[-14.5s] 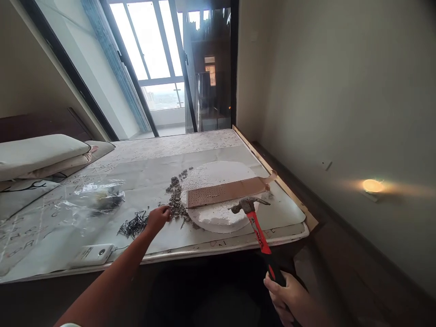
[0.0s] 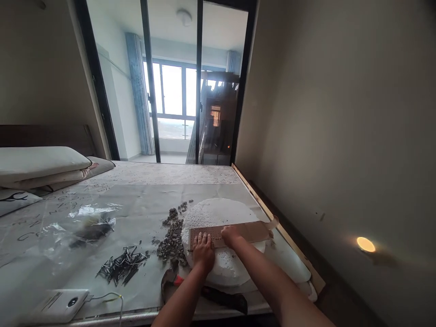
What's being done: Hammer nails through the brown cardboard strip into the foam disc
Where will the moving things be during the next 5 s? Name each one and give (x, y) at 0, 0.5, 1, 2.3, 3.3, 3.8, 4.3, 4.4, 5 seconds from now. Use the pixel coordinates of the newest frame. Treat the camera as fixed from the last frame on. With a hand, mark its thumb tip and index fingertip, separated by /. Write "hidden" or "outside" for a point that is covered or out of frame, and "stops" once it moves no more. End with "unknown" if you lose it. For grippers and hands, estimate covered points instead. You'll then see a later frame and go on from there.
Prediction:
bunch of dark metal nails: hidden hidden hidden hidden hidden (210, 270) (212, 268) (218, 264) (212, 256)
left hand: (211, 243)/(211, 235) (205, 245)/(208, 234) (203, 246)/(208, 235) (215, 243)/(214, 234) (215, 241)/(214, 233) (217, 271)/(218, 285) (215, 267)/(217, 278) (218, 264)/(222, 265) (222, 257)/(225, 255)
right hand: (223, 239)/(222, 237) (217, 233)/(218, 230) (206, 231)/(205, 226) (223, 242)/(223, 235) (223, 229)/(222, 232) (216, 269)/(214, 275) (226, 239)/(227, 242) (227, 239)/(227, 243) (227, 237)/(226, 239)

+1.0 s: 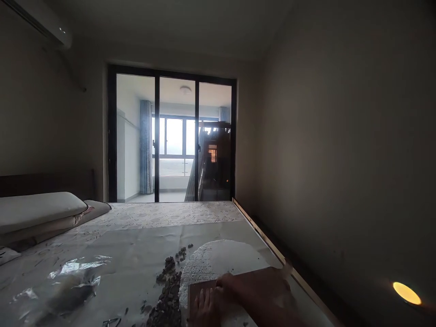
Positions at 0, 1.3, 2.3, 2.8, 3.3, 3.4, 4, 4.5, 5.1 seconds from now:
bunch of dark metal nails: hidden hidden hidden outside outside outside (222, 319) (217, 309) (221, 324)
left hand: (210, 306)/(215, 288) (224, 299)/(222, 286) (224, 297)/(222, 284) outside outside outside (235, 321)/(238, 318) (221, 305)/(227, 317) (225, 323)/outside
right hand: (212, 281)/(212, 275) (233, 297)/(233, 287) (232, 278)/(232, 282) outside (238, 293)/(239, 298) (238, 293)/(239, 299) (238, 289)/(237, 292) (229, 302)/(229, 305) (237, 289)/(235, 294)

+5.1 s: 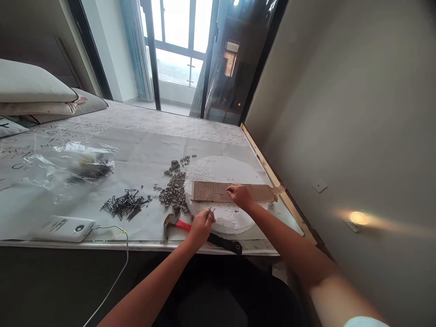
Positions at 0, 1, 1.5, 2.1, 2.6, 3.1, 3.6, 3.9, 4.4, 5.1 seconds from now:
bunch of dark metal nails: (210, 212) (210, 204) (210, 201) (208, 201) (214, 198) (212, 199) (209, 199) (206, 199) (203, 200) (203, 197)
left hand: (214, 212)/(215, 220) (217, 210)/(222, 208) (217, 199)/(217, 204) (212, 198)/(211, 203) (214, 206)/(219, 203) (213, 206)/(218, 203) (214, 201)/(216, 204) (213, 197)/(213, 201) (208, 200)/(210, 206) (210, 200)/(213, 203)
right hand: (227, 193)/(223, 195) (225, 191)/(224, 192) (217, 199)/(217, 203) (217, 197)/(217, 200) (222, 195)/(221, 197) (222, 194)/(220, 194) (223, 184)/(221, 186) (216, 200)/(216, 202) (221, 190)/(219, 193) (224, 189)/(220, 191)

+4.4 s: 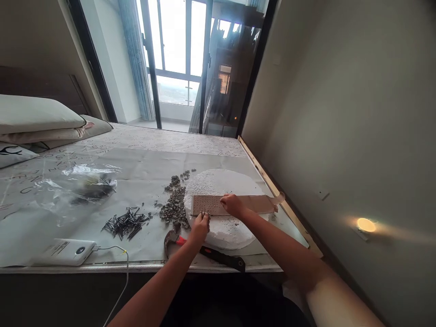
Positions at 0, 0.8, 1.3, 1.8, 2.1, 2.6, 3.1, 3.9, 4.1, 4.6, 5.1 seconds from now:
bunch of dark metal nails: (204, 214) (203, 212) (203, 210) (203, 209) (210, 211) (209, 212) (208, 230) (213, 297) (216, 307) (219, 323) (227, 321)
left hand: (208, 214)/(211, 221) (211, 215)/(214, 218) (208, 207)/(209, 213) (205, 210)/(209, 212) (210, 213)/(213, 217) (210, 212)/(212, 218) (212, 230)/(213, 233) (224, 304)/(221, 308) (231, 326)/(223, 323) outside outside/(238, 319)
right hand: (221, 203)/(219, 207) (224, 202)/(220, 204) (211, 208)/(211, 212) (219, 205)/(219, 208) (218, 208)/(217, 210) (220, 198)/(216, 199) (214, 225)/(214, 230) (219, 299)/(211, 276) (219, 316)/(206, 294) outside/(208, 311) outside/(227, 296)

